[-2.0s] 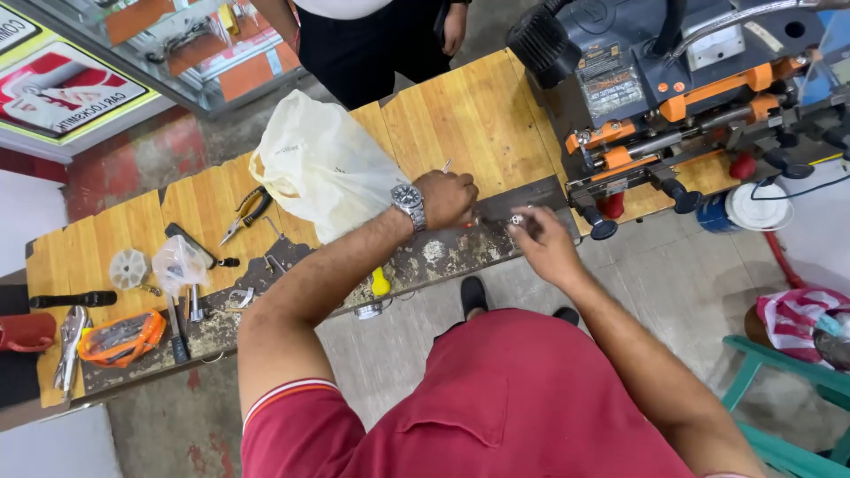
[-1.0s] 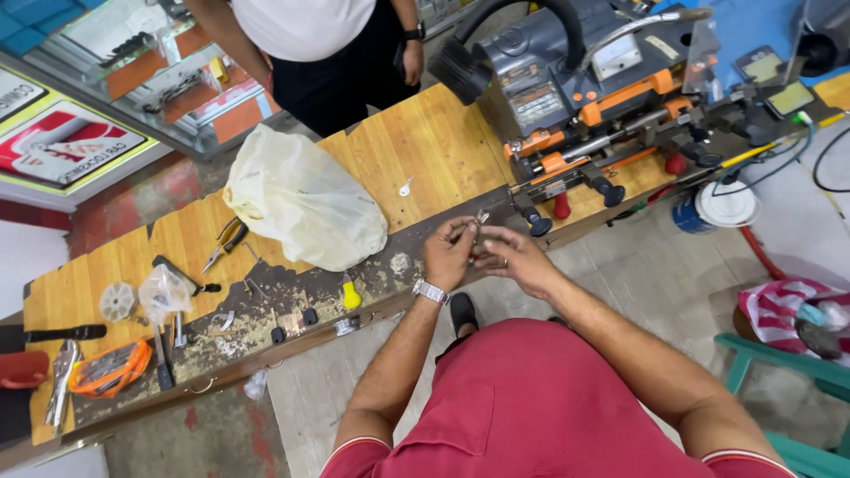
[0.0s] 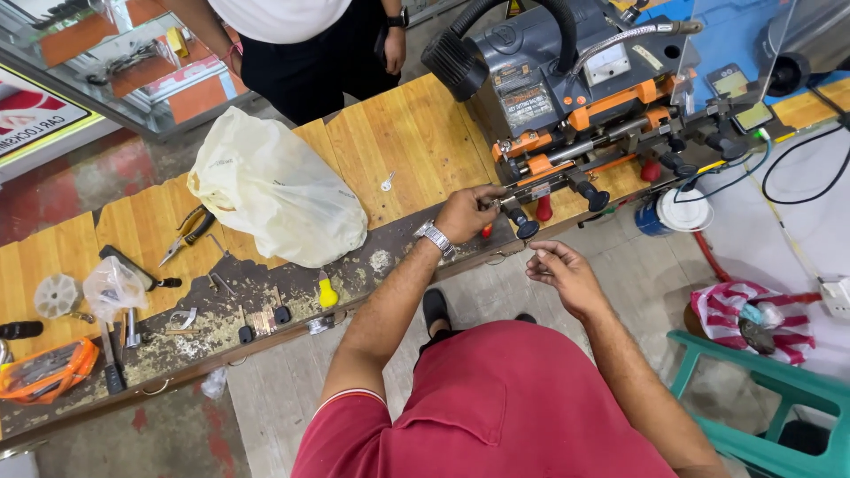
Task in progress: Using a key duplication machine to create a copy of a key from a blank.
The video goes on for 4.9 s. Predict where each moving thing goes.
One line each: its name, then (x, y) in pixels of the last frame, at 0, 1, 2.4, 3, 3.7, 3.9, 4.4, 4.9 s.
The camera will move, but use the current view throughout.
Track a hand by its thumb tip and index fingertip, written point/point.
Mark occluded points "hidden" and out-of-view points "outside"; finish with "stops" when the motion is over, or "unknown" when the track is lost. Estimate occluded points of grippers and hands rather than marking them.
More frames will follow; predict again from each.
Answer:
silver original key: (491, 200) (515, 222) (498, 205) (495, 203) (499, 206) (500, 205) hidden hidden
left hand: (496, 215)/(506, 194) (505, 234)/(514, 196) (497, 211)/(510, 199) (499, 220)/(505, 193) (487, 209)/(517, 199) stops
right hand: (540, 253)/(531, 245) (525, 230)/(517, 218) (531, 221)/(524, 232) (526, 224)/(517, 245) (523, 222)/(508, 236) (524, 223)/(509, 238) (518, 224)/(509, 236) (529, 221)/(519, 242)

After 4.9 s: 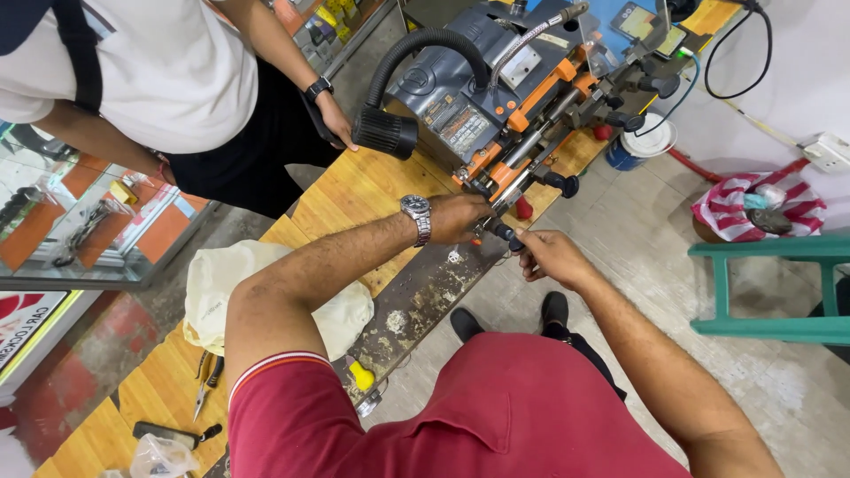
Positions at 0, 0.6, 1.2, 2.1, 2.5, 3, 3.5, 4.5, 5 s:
silver original key: hidden hidden hidden (477, 230) (469, 220) (472, 226) (477, 226) (502, 207) (488, 220)
black clamp knob: (509, 238) (506, 238) (505, 232) (506, 235) (502, 223) (505, 229) (495, 248) (505, 240) (507, 239)
left hand: (470, 238)/(491, 216) (472, 238)/(493, 215) (471, 236)/(492, 212) (481, 245)/(458, 203) (452, 235)/(447, 208) (458, 231)/(451, 218) (466, 238)/(459, 220) (546, 235)/(486, 180) (523, 220)/(468, 186)
right hand: (515, 232)/(515, 254) (516, 237)/(502, 254) (506, 245)/(524, 239) (514, 230)/(510, 249) (501, 212)/(494, 226) (509, 220)/(498, 231) (507, 240)/(494, 258) (507, 247)/(492, 259) (510, 241)/(500, 262)

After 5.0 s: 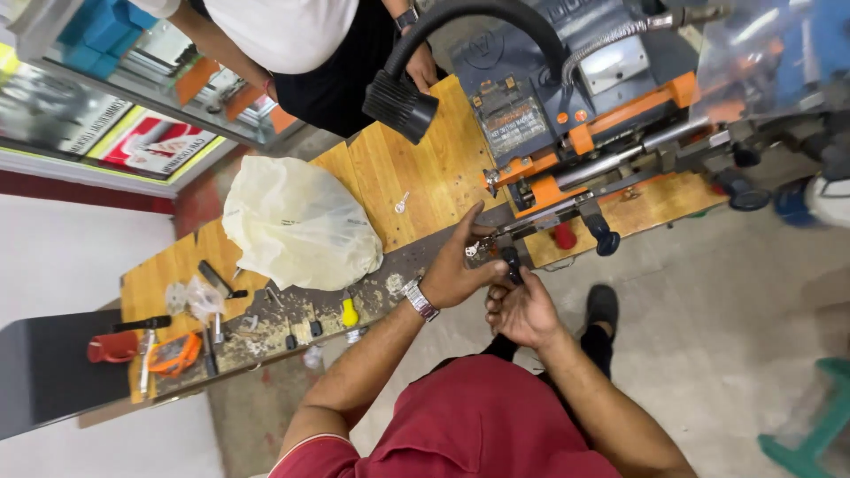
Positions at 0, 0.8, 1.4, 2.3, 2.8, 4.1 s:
silver key blank: (469, 249) (469, 249) (469, 249) (469, 249) (471, 240) (567, 195)
black clamp knob: (513, 268) (512, 251) (517, 257) (509, 260) stops
left hand: (510, 265)/(480, 200) (498, 266)/(522, 275) (534, 260)/(574, 260) (453, 287)/(448, 276) (471, 250)/(463, 237) (560, 208)/(575, 196)
right hand: (524, 269)/(499, 286) (509, 265)/(550, 286) (537, 276)/(547, 294) (529, 308)/(550, 323) (567, 297)/(574, 311) (649, 267)/(644, 281)

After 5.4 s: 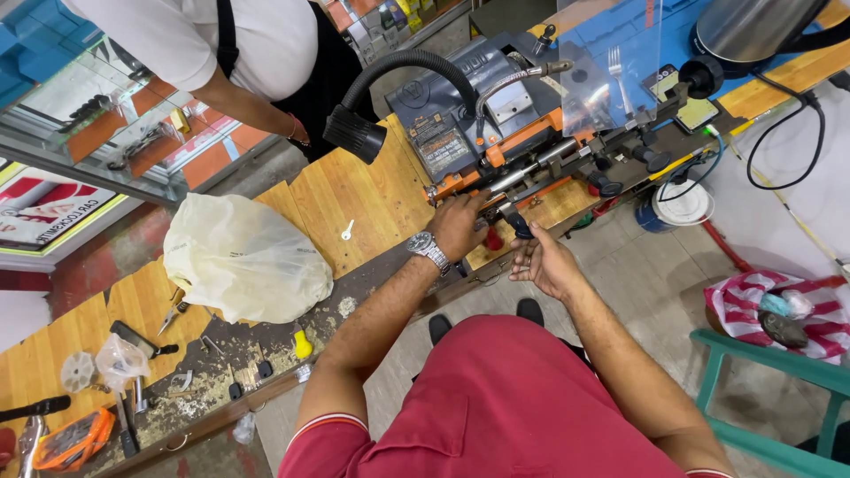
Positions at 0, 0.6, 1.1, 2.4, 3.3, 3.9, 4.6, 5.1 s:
silver key blank: hidden (503, 208) (501, 207) (502, 206) (485, 219) hidden hidden hidden
left hand: (486, 231)/(487, 194) (487, 223)/(504, 206) (486, 223)/(504, 207) (490, 222)/(502, 203) (479, 223)/(482, 213) (484, 219)/(494, 206) (491, 227)/(500, 208) (492, 226)/(502, 212)
right hand: (532, 222)/(511, 245) (526, 225)/(513, 244) (517, 227)/(517, 244) (531, 226)/(511, 245) (521, 230)/(507, 247) stops

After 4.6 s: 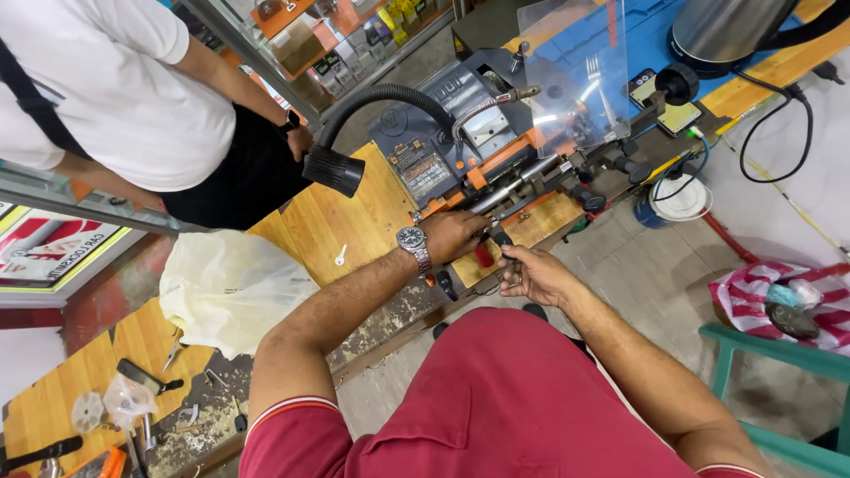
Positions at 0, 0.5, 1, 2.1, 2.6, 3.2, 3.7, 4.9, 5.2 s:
left hand: (478, 244)/(486, 225) (479, 243)/(488, 228) (486, 246)/(495, 232) (481, 251)/(487, 223) (537, 262)/(517, 270) (544, 235)/(512, 255) (544, 259)/(501, 270) (408, 295)/(399, 289) (447, 257)/(441, 251)
right hand: (502, 247)/(496, 264) (501, 246)/(503, 268) (521, 249)/(505, 264) (507, 242)/(495, 260) (511, 248)/(494, 262) (499, 256)/(485, 266) (512, 250)/(482, 276) (463, 291)/(426, 301) (500, 319)/(485, 321)

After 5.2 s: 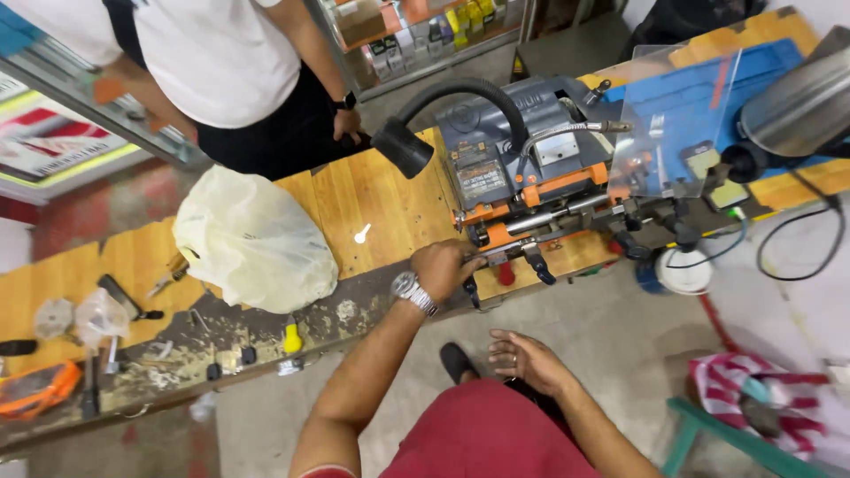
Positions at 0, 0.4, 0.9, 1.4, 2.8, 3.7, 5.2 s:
black clamp knob: (473, 293) (473, 293) (473, 293) (473, 293) (473, 293) (460, 272) (467, 295)
left hand: (484, 262)/(478, 255) (477, 253)/(474, 252) (438, 311)/(441, 308) (466, 325)/(416, 274) (480, 314)/(430, 243) (477, 287)/(423, 227) (463, 288)/(439, 267)
right hand: (510, 335)/(492, 333) (548, 335)/(533, 329) (555, 271)/(530, 277) (563, 273)/(522, 279) (551, 320)/(537, 318) (525, 316)/(514, 311) (597, 326)/(586, 319)

